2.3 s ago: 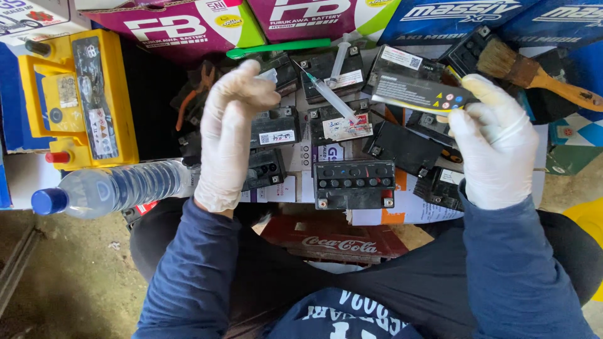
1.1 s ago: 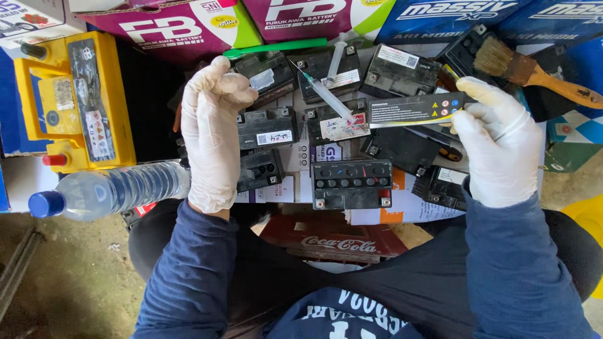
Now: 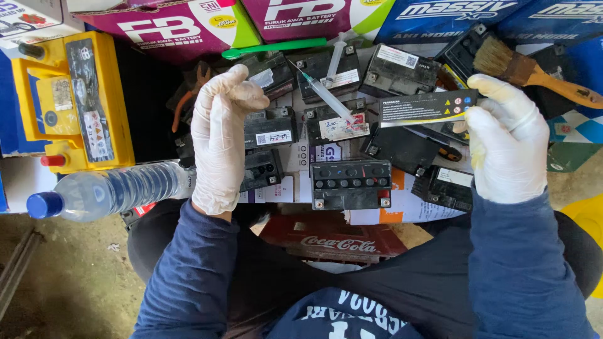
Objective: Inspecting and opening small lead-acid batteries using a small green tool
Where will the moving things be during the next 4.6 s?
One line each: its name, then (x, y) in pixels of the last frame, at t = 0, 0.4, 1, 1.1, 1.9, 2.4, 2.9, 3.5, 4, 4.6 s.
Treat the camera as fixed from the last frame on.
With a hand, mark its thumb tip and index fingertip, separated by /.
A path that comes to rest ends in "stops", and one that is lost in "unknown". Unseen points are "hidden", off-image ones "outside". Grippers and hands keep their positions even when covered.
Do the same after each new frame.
black battery cover strip with warning label: (428, 107) (426, 173) (405, 176) (401, 171) (371, 160) (355, 168) (351, 171) stops
left hand: (220, 99)/(241, 73) (277, 119)/(292, 102) (327, 160)/(333, 146) (327, 157)/(333, 147) (324, 153)/(331, 143) (321, 160)/(323, 157) (320, 168)/(321, 164) stops
right hand: (471, 114)/(476, 81) (436, 140)/(426, 106) (408, 141)/(398, 127) (408, 137)/(401, 126) (406, 149)/(393, 135) (389, 173)/(383, 154) (381, 170)/(380, 157) (388, 168)/(382, 157) (383, 165)/(382, 158) (386, 196)/(375, 156)

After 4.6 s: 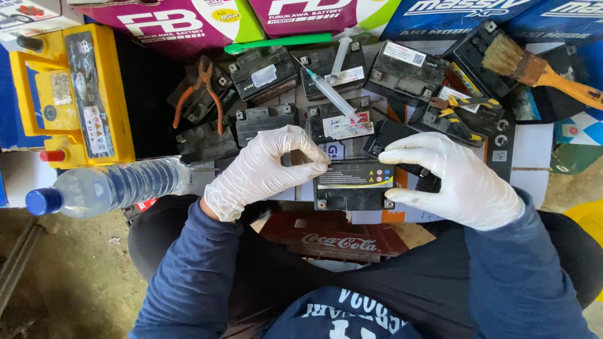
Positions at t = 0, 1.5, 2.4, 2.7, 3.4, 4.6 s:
left hand: (324, 168)/(322, 167) (327, 169)/(338, 157) (329, 185)/(344, 156) (334, 180)/(349, 156) (342, 182)/(353, 154) (321, 169)/(333, 139)
right hand: (391, 198)/(381, 157) (381, 170)/(369, 158) (373, 178)/(361, 154) (394, 171)/(377, 147) (386, 172)/(374, 154) (405, 158)/(396, 133)

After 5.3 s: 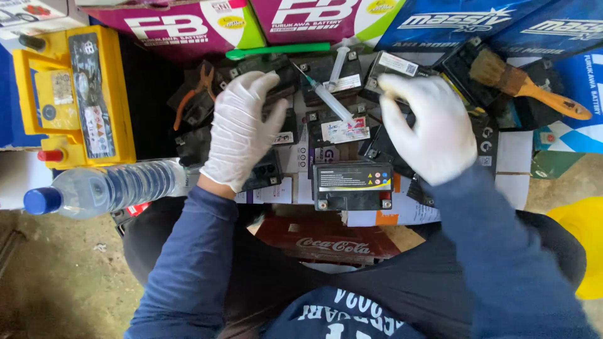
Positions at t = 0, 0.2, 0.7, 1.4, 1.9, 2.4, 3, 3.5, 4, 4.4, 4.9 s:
green toothbrush: (278, 49) (278, 49) (275, 49) (273, 49) (277, 21) (323, 141) (377, 224) (388, 216) (399, 208) (383, 204) (363, 207)
left hand: (283, 100)/(276, 76) (295, 110)/(287, 87) (297, 118)/(293, 91) (296, 117)/(291, 91) (294, 108)/(290, 86) (352, 174)/(366, 165) (337, 227)/(318, 152) (338, 216)/(331, 161) stops
right hand: (386, 100)/(380, 84) (339, 61)/(347, 44) (312, 51)/(342, 53) (300, 43)/(311, 60) (340, 26)/(328, 38) (359, 197)/(371, 144) (392, 245)/(385, 212) (398, 245)/(402, 214) (410, 235)/(410, 210) (391, 228)/(396, 199) (376, 234)/(374, 200)

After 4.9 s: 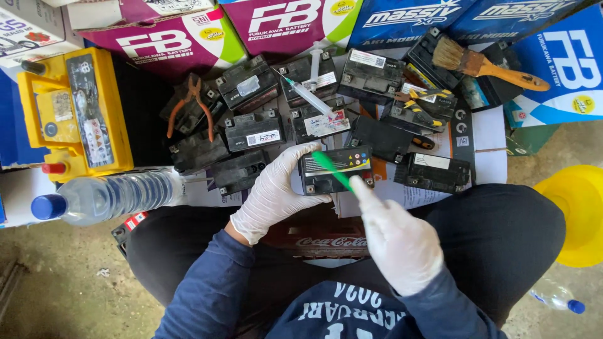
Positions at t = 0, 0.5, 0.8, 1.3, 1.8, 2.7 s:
green toothbrush: (349, 185) (358, 194) (351, 212) (374, 199) (355, 200) (355, 190)
right hand: (365, 210)/(359, 178) (374, 219)/(365, 189) (376, 237)/(362, 208) (399, 218)/(380, 188) (377, 217)/(359, 189) (380, 204)/(359, 181)

